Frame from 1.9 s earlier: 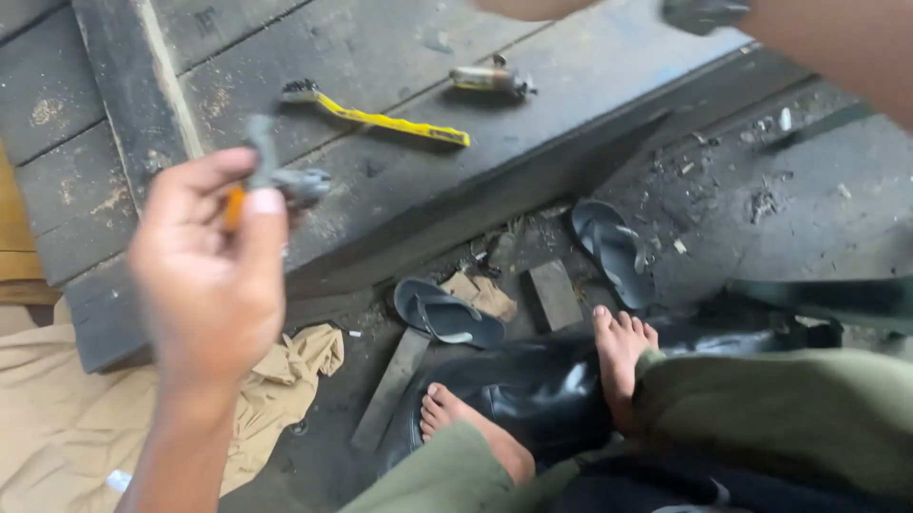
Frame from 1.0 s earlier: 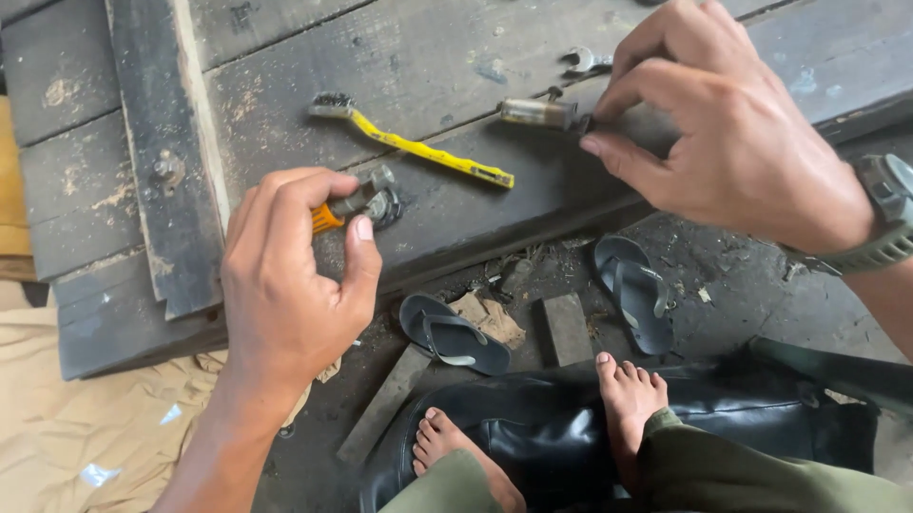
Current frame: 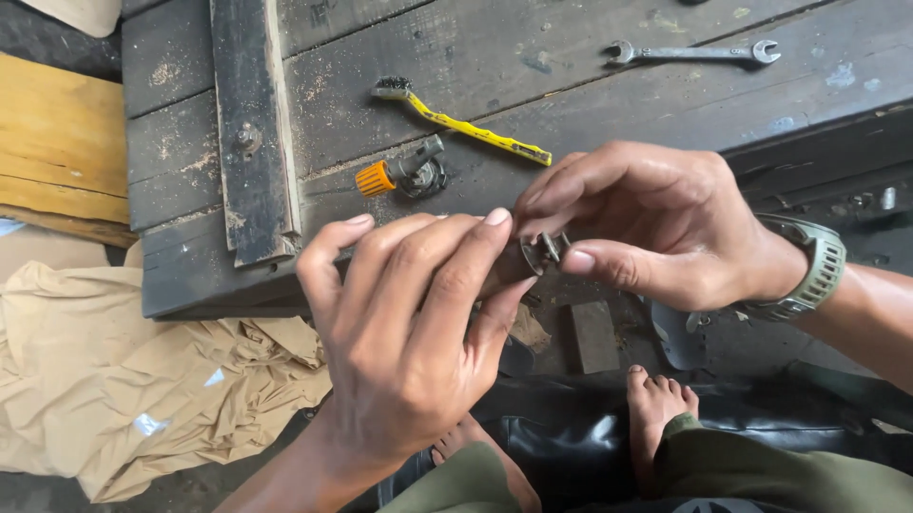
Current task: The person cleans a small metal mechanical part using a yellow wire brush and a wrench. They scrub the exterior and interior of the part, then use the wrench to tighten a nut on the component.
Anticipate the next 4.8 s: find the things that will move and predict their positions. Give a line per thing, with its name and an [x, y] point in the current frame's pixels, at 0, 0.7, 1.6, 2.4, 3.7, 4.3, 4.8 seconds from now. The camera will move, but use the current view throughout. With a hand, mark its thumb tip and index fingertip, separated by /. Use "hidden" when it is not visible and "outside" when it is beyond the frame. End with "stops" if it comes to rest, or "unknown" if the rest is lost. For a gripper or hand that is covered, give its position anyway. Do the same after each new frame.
small metal cylindrical nozzle: [516, 259] [502, 289] [481, 326] [406, 302] [405, 267] [416, 249] [414, 247]
yellow wire brush: [462, 127] [462, 127] [462, 127] [464, 128] [529, 189] [504, 221] [506, 216]
left hand: [528, 273]/[500, 220] [530, 290]/[509, 257] [464, 297]/[493, 289] [432, 307]/[423, 275] [403, 289]/[397, 252] [421, 285]/[417, 242] [417, 283]/[416, 242]
right hand: [573, 263]/[540, 209] [573, 302]/[556, 263] [556, 357]/[534, 315] [495, 173]/[494, 134] [555, 189]/[539, 172] [536, 214]/[516, 214] [540, 210]/[514, 211]

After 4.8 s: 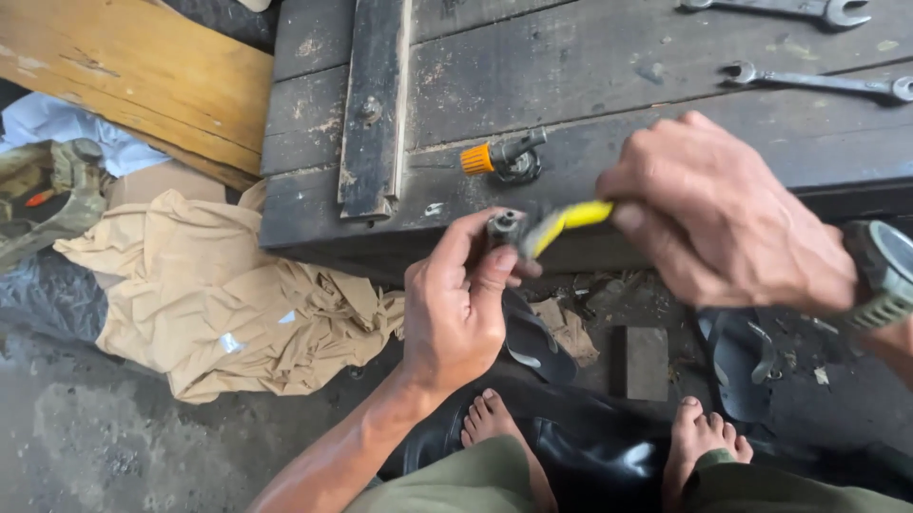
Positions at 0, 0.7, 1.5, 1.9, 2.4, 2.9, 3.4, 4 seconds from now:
small metal cylindrical nozzle: [501, 228] [508, 229] [541, 282] [547, 296] [528, 278] [525, 288] [521, 303] [526, 293]
yellow wire brush: [596, 212] [610, 185] [624, 233] [618, 252] [644, 250] [639, 249] [632, 225] [606, 203]
left hand: [509, 252]/[512, 218] [517, 251]/[530, 218] [544, 281]/[561, 251] [528, 277]/[550, 266] [536, 274]/[537, 249] [513, 283]/[523, 275] [553, 299]/[537, 281] [523, 268]/[553, 258]
right hand: [633, 209]/[606, 208] [638, 185]/[618, 177] [580, 299]/[588, 266] [566, 327]/[562, 281] [571, 295]/[579, 280] [569, 293]/[566, 275] [568, 281]/[561, 273] [558, 269]/[541, 250]

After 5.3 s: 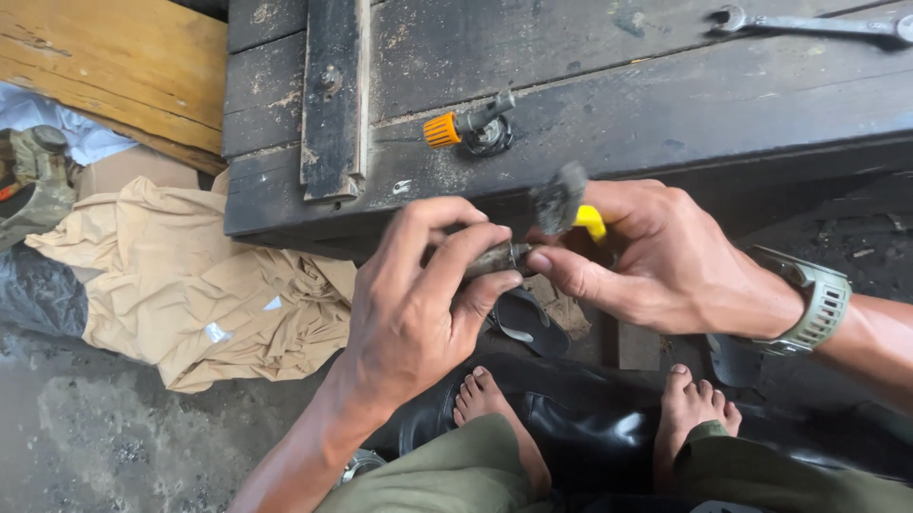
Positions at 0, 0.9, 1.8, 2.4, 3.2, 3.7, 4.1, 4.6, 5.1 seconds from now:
small metal cylindrical nozzle: [488, 259] [522, 208] [497, 184] [495, 188] [500, 218] [525, 269] [505, 246] [493, 219] [489, 225]
yellow wire brush: [588, 218] [695, 78] stops
small open-end wrench: [817, 26] [817, 26] [587, 188] [544, 183] [558, 206] [563, 267] [559, 231] [555, 206] [522, 237]
left hand: [515, 278]/[502, 226] [500, 215]/[514, 191] [491, 197]/[489, 165] [487, 201]/[482, 173] [463, 203]/[495, 227] [495, 248]/[519, 280] [471, 225]/[515, 259] [457, 200]/[525, 226] [463, 231]/[487, 216]
right hand: [538, 262]/[537, 245] outside [610, 220]/[633, 191] [572, 223]/[550, 180] [615, 196]/[557, 191] [610, 221]/[566, 218] [577, 204]/[555, 201] [588, 203]/[561, 174] [553, 258]/[554, 249]

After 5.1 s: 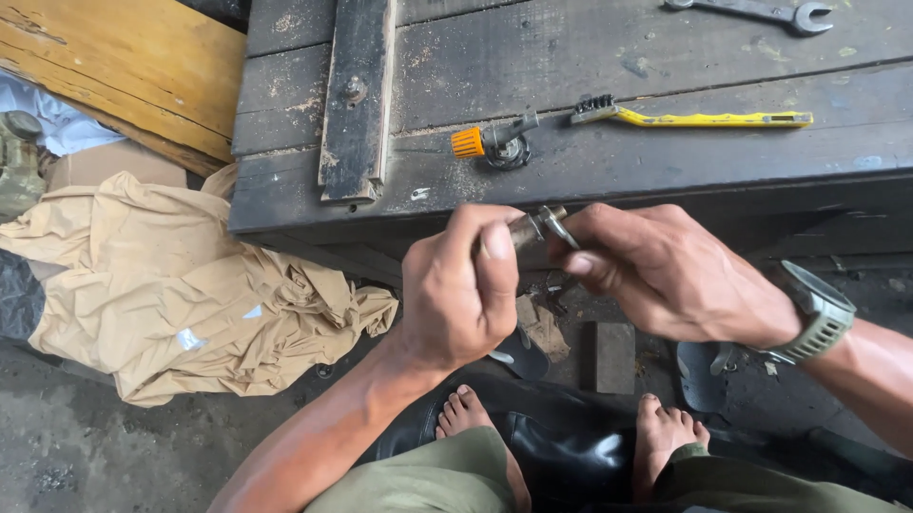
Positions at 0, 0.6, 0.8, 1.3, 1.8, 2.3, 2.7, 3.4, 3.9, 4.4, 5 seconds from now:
small metal cylindrical nozzle: [521, 231] [525, 242] [521, 236] [533, 237] [538, 262] [523, 230] [486, 210] [518, 228] [524, 217] [512, 205] [518, 208]
small open-end wrench: [566, 238] [582, 268] [567, 258] [582, 232] [595, 239] [584, 215] [620, 210] [581, 232] [574, 215] [556, 200] [560, 202]
left hand: [500, 234]/[516, 224] [523, 273]/[517, 220] [511, 256]/[512, 213] [502, 210]/[544, 244] [519, 237]/[562, 297] [497, 208]/[534, 260] [459, 224]/[482, 215] [516, 254]/[502, 210] [528, 242]/[509, 195] [498, 212]/[509, 194] [515, 222]/[518, 190]
right hand: [571, 266]/[570, 260] [575, 286]/[620, 337] [564, 283]/[569, 301] [602, 225]/[579, 227] [622, 208]/[584, 229] [598, 225]/[590, 218] [636, 234]/[616, 234] [588, 264]/[583, 254] [592, 254]/[583, 210] [575, 227]/[562, 195] [578, 234]/[566, 195]

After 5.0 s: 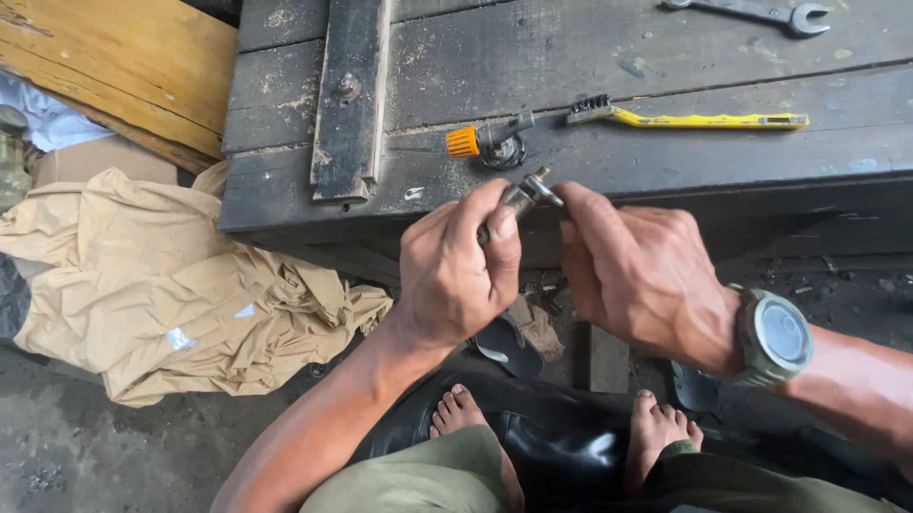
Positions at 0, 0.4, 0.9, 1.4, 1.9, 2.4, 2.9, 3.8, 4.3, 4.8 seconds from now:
small metal cylindrical nozzle: [511, 204] [531, 220] [554, 281] [543, 271] [544, 244] [537, 282] [537, 272] [524, 257] [519, 261] [488, 226]
small open-end wrench: [553, 198] [613, 231] [603, 186] [592, 221] [587, 209] [589, 245] [588, 236] [623, 307] [603, 316] [561, 231]
left hand: [508, 218]/[511, 186] [541, 224]/[523, 211] [548, 287]/[549, 273] [519, 248]/[563, 274] [517, 223]/[570, 265] [530, 233]/[557, 320] [524, 227]/[554, 304] [507, 236]/[482, 287] [503, 232]/[470, 291] [462, 231]/[479, 225]
right hand: [571, 231]/[560, 191] [631, 249]/[582, 201] [582, 144]/[583, 94] [618, 284]/[571, 186] [616, 222]/[590, 202] [613, 276]/[608, 220] [609, 262]/[595, 216] [564, 243]/[563, 233] [556, 246]/[546, 235] [577, 257]/[528, 234]

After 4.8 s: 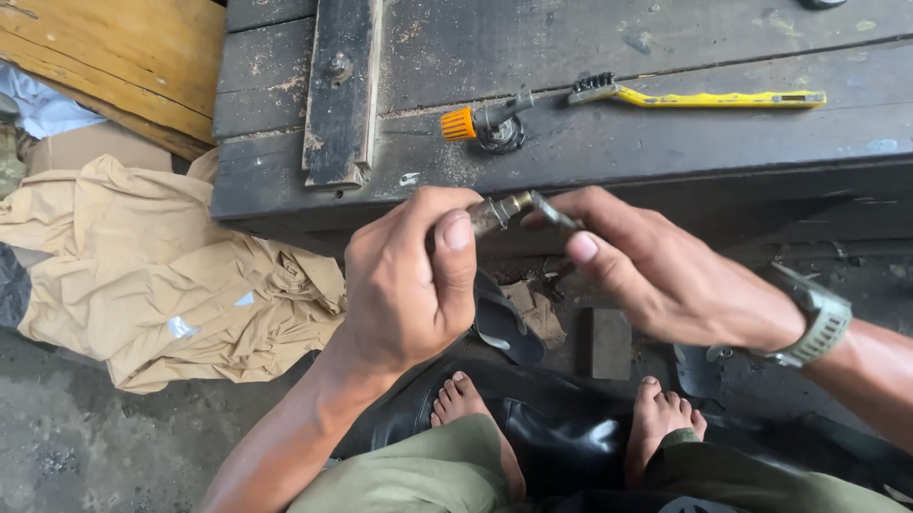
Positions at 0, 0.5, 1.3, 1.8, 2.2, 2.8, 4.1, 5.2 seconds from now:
small metal cylindrical nozzle: [486, 217] [502, 232] [514, 240] [515, 251] [509, 259] [514, 249] [522, 297] [500, 234]
small open-end wrench: [564, 221] [547, 235] [551, 231] [548, 248] [544, 255] [550, 246] [578, 267] [559, 249]
left hand: [459, 222]/[477, 215] [488, 241]/[496, 220] [482, 220]/[520, 250] [489, 250]/[508, 245] [494, 282]/[499, 243] [486, 245]/[508, 249] [522, 253]/[527, 337] [483, 245]/[489, 229]
right hand: [580, 248]/[529, 223] [558, 260]/[529, 248] [569, 240]/[546, 235] [567, 262]/[544, 237] [561, 276]/[534, 262] [565, 256]/[545, 243] [615, 254]/[565, 242] [573, 273]/[553, 283]

